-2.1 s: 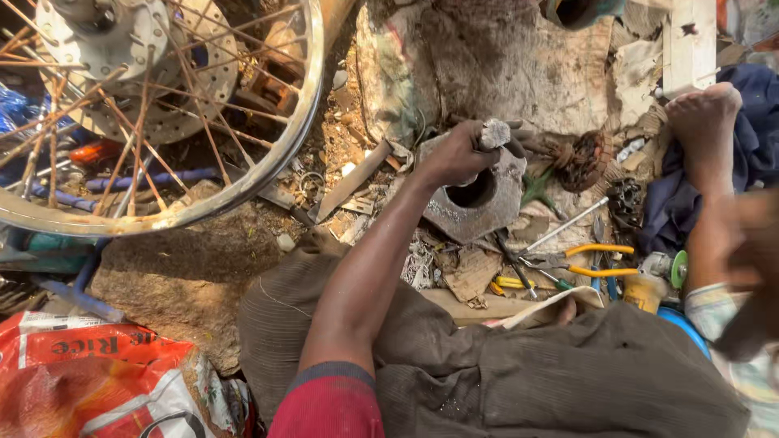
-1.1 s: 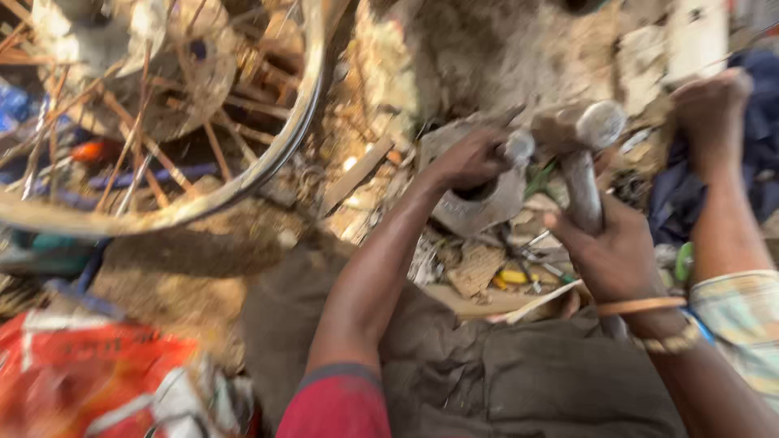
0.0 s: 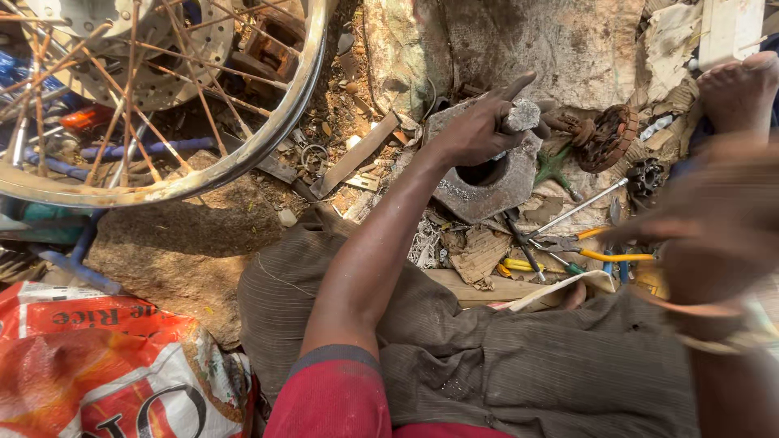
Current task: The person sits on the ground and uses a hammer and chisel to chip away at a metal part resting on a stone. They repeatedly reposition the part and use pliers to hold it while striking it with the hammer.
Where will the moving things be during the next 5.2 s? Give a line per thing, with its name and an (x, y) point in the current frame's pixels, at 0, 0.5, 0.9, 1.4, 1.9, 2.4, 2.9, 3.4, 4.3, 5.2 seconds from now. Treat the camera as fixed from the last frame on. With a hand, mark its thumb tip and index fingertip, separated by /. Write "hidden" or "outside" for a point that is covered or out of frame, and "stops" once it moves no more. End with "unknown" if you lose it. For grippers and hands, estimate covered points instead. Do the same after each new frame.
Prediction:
steel-handled hammer: hidden (600, 284) (494, 295) (496, 297) (660, 265) (612, 198) (463, 310) (475, 311) stops
steel chisel with mushroomed head: (521, 118) (454, 76) (449, 89) (483, 129) (518, 138) (520, 138) (484, 119) (432, 131) (582, 382) (555, 328)
yellow-handled pliers: (589, 246) (589, 246) (589, 246) (589, 246) (589, 246) (589, 246) (589, 246) (576, 236) (547, 385) (524, 406)
left hand: (524, 144)/(544, 118) (494, 77)/(495, 77) (488, 89)/(487, 106) (516, 144)/(515, 132) (523, 159)/(545, 145) (531, 155)/(553, 125) (530, 118)/(531, 111) (436, 91)/(436, 89) (594, 413)/(601, 349) (587, 393)/(593, 329)
right hand: (640, 131)/(659, 144) (560, 301)/(557, 301) (470, 305)/(468, 315) (477, 301)/(474, 313) (588, 265)/(586, 264) (569, 235)/(582, 240) (464, 301)/(466, 305) (572, 252)/(571, 240) (524, 362)/(519, 305) (517, 351)/(498, 320)

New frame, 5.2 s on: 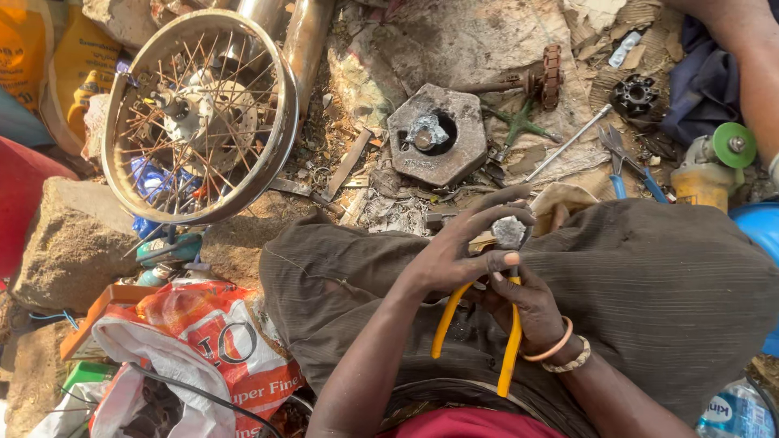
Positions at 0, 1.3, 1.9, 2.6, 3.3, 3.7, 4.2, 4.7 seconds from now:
steel-handled hammer: (443, 224) (462, 257) (468, 256) (495, 215) (624, 49) (582, 71) (542, 90) (513, 105)
steel chisel with mushroomed head: (509, 234) (425, 114) (431, 109) (454, 79) (462, 74) (461, 75) (465, 83) (465, 90)
yellow-handled pliers: (484, 304) (388, 153) (389, 142) (399, 115) (405, 110) (402, 109) (406, 115) (402, 118)
left hand: (517, 266)/(528, 217) (390, 216)/(367, 150) (387, 205)/(371, 136) (388, 173)/(389, 97) (390, 162)/(396, 92) (392, 166)/(396, 92) (399, 177)/(401, 100) (405, 185)/(408, 100)
right hand: (498, 274)/(482, 254) (458, 286)/(472, 244) (465, 283)/(475, 247) (491, 240)/(499, 229) (526, 42)/(549, 29) outside outside (503, 169)/(526, 175)

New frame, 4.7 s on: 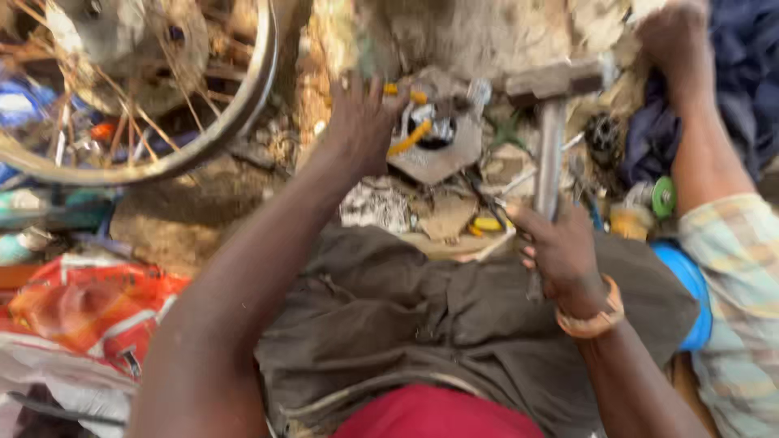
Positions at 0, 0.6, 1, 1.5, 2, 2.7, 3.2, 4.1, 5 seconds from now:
steel-handled hammer: (550, 144) (542, 153) (537, 158) (531, 164) hidden hidden (460, 243) (429, 234) (429, 234)
steel chisel with mushroomed head: (476, 95) (483, 92) (480, 88) (482, 98) (483, 97) (485, 100) (432, 98) (350, 23) (343, 24)
yellow-handled pliers: (414, 113) (422, 108) (419, 106) (421, 112) (422, 109) (423, 111) (392, 128) (341, 86) (338, 86)
metal shaft with jagged silver collar: (430, 125) (430, 125) (430, 125) (430, 125) (430, 125) (430, 125) (430, 125) (436, 129) (498, 146)
left hand: (390, 180)/(411, 86) (385, 162)/(411, 75) (386, 164)/(407, 76) (379, 162)/(413, 84) (382, 162)/(413, 81) (375, 153)/(410, 78) (366, 178)/(376, 105) (364, 139)/(321, 81) (361, 137)/(320, 87)
right hand: (515, 199)/(532, 208) (576, 71)/(591, 73) (628, 49)/(646, 56) (509, 200)/(524, 203) (611, 47)/(629, 55) (609, 41)/(624, 51) (456, 278)/(465, 283) (440, 155)/(456, 143) (444, 154)/(445, 151)

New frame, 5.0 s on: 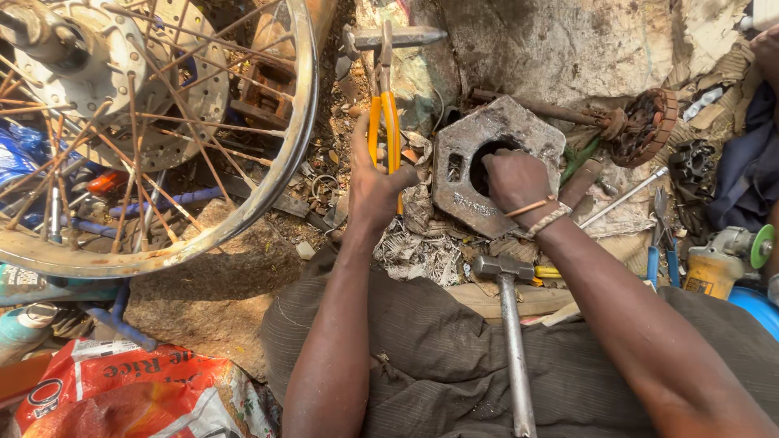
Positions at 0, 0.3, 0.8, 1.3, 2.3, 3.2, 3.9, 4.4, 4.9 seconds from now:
steel chisel with mushroomed head: (394, 38) (398, 44) (398, 48) (396, 47) (386, 37) hidden (389, 46) (416, 70) (430, 78)
yellow-handled pliers: (385, 116) (387, 114) (392, 119) (388, 115) (375, 110) (363, 105) (384, 118) (405, 129) (413, 134)
metal shaft with jagged silver collar: (577, 189) (577, 189) (577, 189) (577, 189) (577, 189) (577, 189) (577, 189) (566, 203) (594, 198)
left hand: (414, 181)/(360, 112) (415, 181)/(362, 115) (410, 182)/(362, 116) (413, 181)/(365, 114) (415, 168)/(366, 110) (416, 143)/(357, 101) (405, 171)/(359, 112) (404, 187)/(367, 124) (408, 194)/(374, 125)
right hand: (496, 177)/(497, 174) (494, 171)/(490, 173) (493, 178)/(496, 181) (479, 174)/(485, 179) (523, 183)/(506, 169) outside (607, 204)/(626, 184) (532, 238)/(546, 196) (580, 216)/(587, 189)

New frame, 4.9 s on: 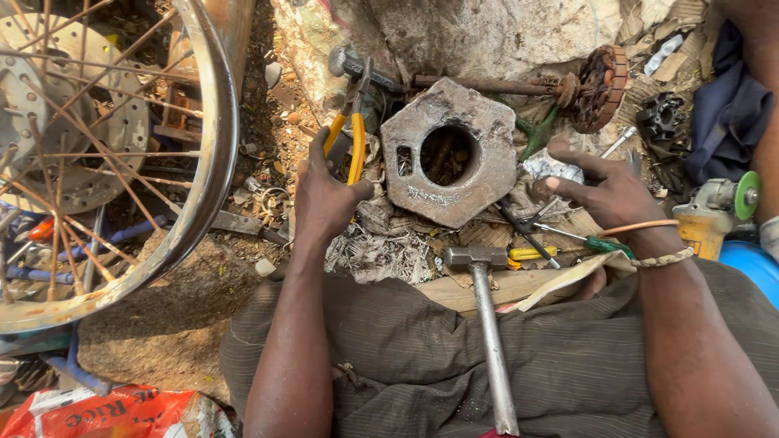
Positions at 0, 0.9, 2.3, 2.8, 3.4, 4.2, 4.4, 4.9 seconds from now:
yellow-handled pliers: (347, 131) (317, 133) stops
metal shaft with jagged silver collar: (550, 170) (518, 183) (504, 205) (498, 224) (493, 179) (477, 137) (458, 141) (459, 148)
left hand: (365, 193)/(321, 128) (406, 194)/(382, 147) (480, 246)/(476, 181) (470, 260)/(492, 201) (479, 224)/(478, 149) (458, 185)/(443, 129) (455, 183)/(436, 128) (456, 194)/(445, 130)
right hand: (548, 191)/(554, 162) (552, 175)/(533, 171) (514, 251)/(504, 195) (507, 271)/(495, 212) (506, 225)/(506, 176) (488, 172)/(499, 145) (474, 187)/(479, 161) (467, 203)/(470, 165)

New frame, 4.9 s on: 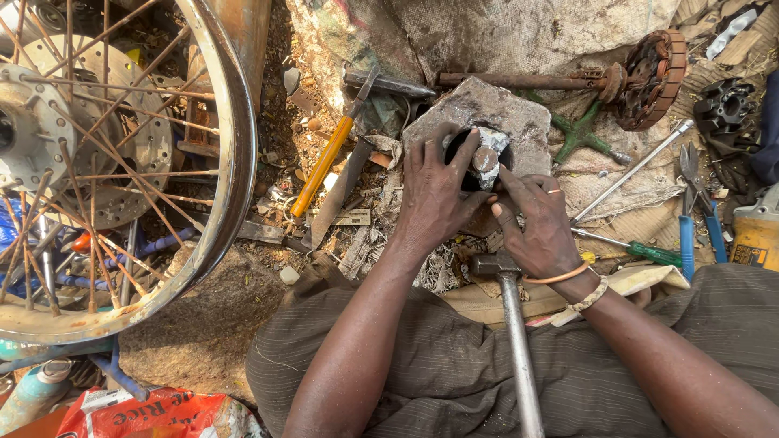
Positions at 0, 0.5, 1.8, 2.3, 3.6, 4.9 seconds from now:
metal shaft with jagged silver collar: (487, 157) (488, 154) (487, 159) (487, 165) (480, 172) (471, 154)
left hand: (484, 197)/(472, 131) (489, 192)/(470, 135) (464, 164)/(477, 140) (466, 175)/(476, 150) (456, 181)/(463, 164) (380, 159)/(361, 145)
right hand: (496, 208)/(501, 166) (495, 210)/(503, 171) (500, 189)/(511, 169) (497, 194)/(509, 168) (495, 194)/(489, 157) (540, 318)/(546, 292)

